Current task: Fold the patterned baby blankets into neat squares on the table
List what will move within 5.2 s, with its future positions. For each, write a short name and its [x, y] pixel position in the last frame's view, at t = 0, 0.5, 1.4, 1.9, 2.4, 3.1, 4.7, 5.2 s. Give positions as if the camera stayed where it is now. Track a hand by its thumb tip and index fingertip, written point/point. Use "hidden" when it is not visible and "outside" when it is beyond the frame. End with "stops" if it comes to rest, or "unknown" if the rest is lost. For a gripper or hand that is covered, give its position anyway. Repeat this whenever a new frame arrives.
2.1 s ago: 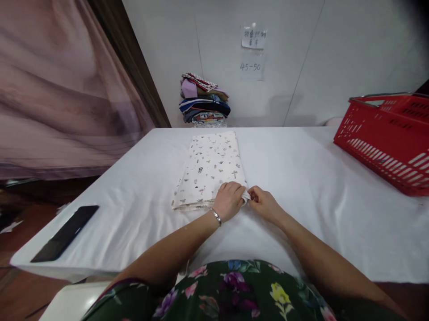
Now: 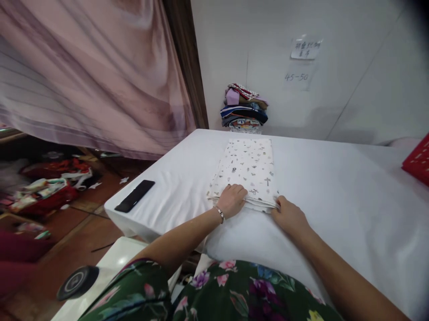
white patterned baby blanket: [246, 171] [247, 169] [243, 182] [247, 183] [303, 191] [279, 188] [254, 186] [255, 184]
left hand: [243, 199]/[245, 196] [229, 193]/[233, 192] [210, 197]/[211, 202] [220, 199]/[218, 189] [242, 174]/[242, 176] [251, 168]/[248, 167] [229, 178]/[232, 171] [227, 178]/[228, 178]

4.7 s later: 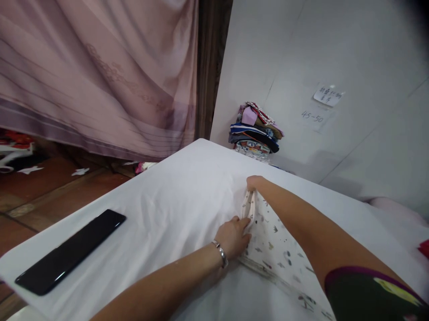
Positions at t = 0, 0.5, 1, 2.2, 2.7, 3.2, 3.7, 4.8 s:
white patterned baby blanket: [278, 251] [278, 246] [275, 243] [287, 241] [298, 246] stops
left hand: [249, 236]/[250, 222] [244, 234]/[244, 230] [242, 237]/[237, 234] unknown
right hand: [252, 193]/[250, 189] [252, 183]/[250, 182] [252, 175]/[250, 175] outside/[367, 313] outside outside outside outside

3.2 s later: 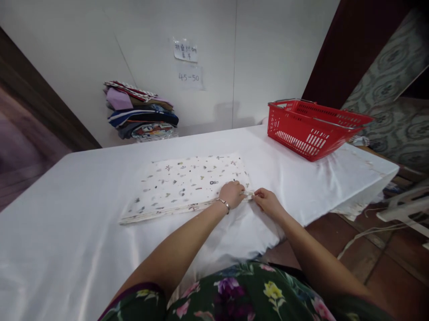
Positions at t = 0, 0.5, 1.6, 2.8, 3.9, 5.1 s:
left hand: [246, 194]/[244, 192] [243, 190]/[242, 192] [240, 184]/[239, 186] [243, 191]/[244, 191] [245, 186]/[246, 187] [235, 196]/[240, 195]
right hand: [253, 196]/[254, 197] [251, 200]/[252, 198] [244, 191]/[247, 193] [250, 186]/[252, 184] [251, 186]/[254, 182] [250, 195]/[252, 188]

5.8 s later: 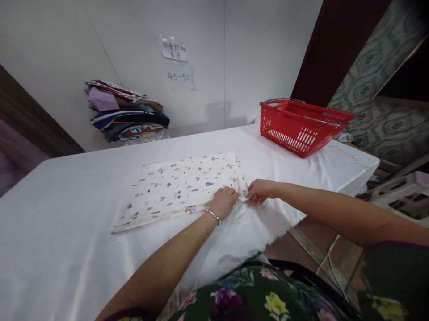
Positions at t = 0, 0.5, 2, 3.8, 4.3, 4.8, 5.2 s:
white patterned baby blanket: [184, 187] [183, 187] [195, 186] [201, 190] [193, 198] [191, 198] [195, 199]
left hand: [233, 199]/[237, 199] [233, 198]/[238, 196] [183, 207]/[192, 202] [128, 223]/[126, 217] [124, 238]/[122, 229] [128, 227]/[129, 213] [158, 216]/[159, 202]
right hand: [245, 200]/[248, 197] [247, 196]/[248, 195] [249, 200]/[253, 200] [253, 193]/[255, 186] [258, 196]/[257, 185] [251, 173]/[247, 169] [239, 161]/[235, 157]

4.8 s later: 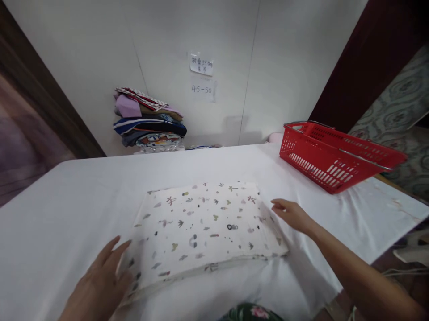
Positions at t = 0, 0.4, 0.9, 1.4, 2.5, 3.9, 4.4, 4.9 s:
white patterned baby blanket: [201, 230] [204, 227] [206, 227] [206, 225] [213, 229] [211, 227] [202, 227] [202, 227]
left hand: [127, 265]/[131, 244] [162, 250]/[166, 231] [161, 252]/[166, 230] [161, 253]/[165, 230] [137, 204]/[138, 202] [148, 196]/[153, 193] [177, 206]/[173, 195] [175, 205]/[173, 193]
right hand: [274, 210]/[269, 203] [257, 188]/[253, 182] [256, 183]/[250, 181] [260, 181]/[261, 184] [253, 183]/[257, 187] [252, 182]/[254, 183] [225, 193]/[226, 181] [230, 190]/[236, 181]

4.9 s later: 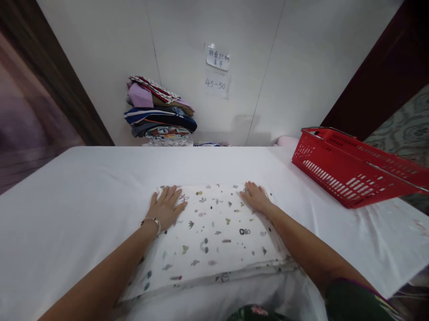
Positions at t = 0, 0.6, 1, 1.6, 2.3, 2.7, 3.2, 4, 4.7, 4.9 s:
white patterned baby blanket: [211, 232] [211, 232] [211, 232] [220, 241] [220, 238] [219, 238] [220, 239] [222, 239] [220, 243] [219, 239]
left hand: [184, 204]/[182, 190] [179, 216]/[177, 200] [169, 239]/[170, 220] [178, 293]/[184, 272] [176, 286]/[178, 274] [173, 281]/[175, 274] [172, 285]/[174, 277] [176, 293]/[186, 280] [159, 290]/[151, 298] [147, 275]/[141, 275]
right hand: [242, 194]/[248, 184] [256, 214]/[258, 198] [263, 225]/[264, 209] [270, 272]/[260, 261] [271, 267]/[261, 258] [272, 268]/[262, 261] [272, 274]/[261, 265] [246, 277]/[238, 269] [307, 278]/[297, 265] [312, 253]/[305, 246]

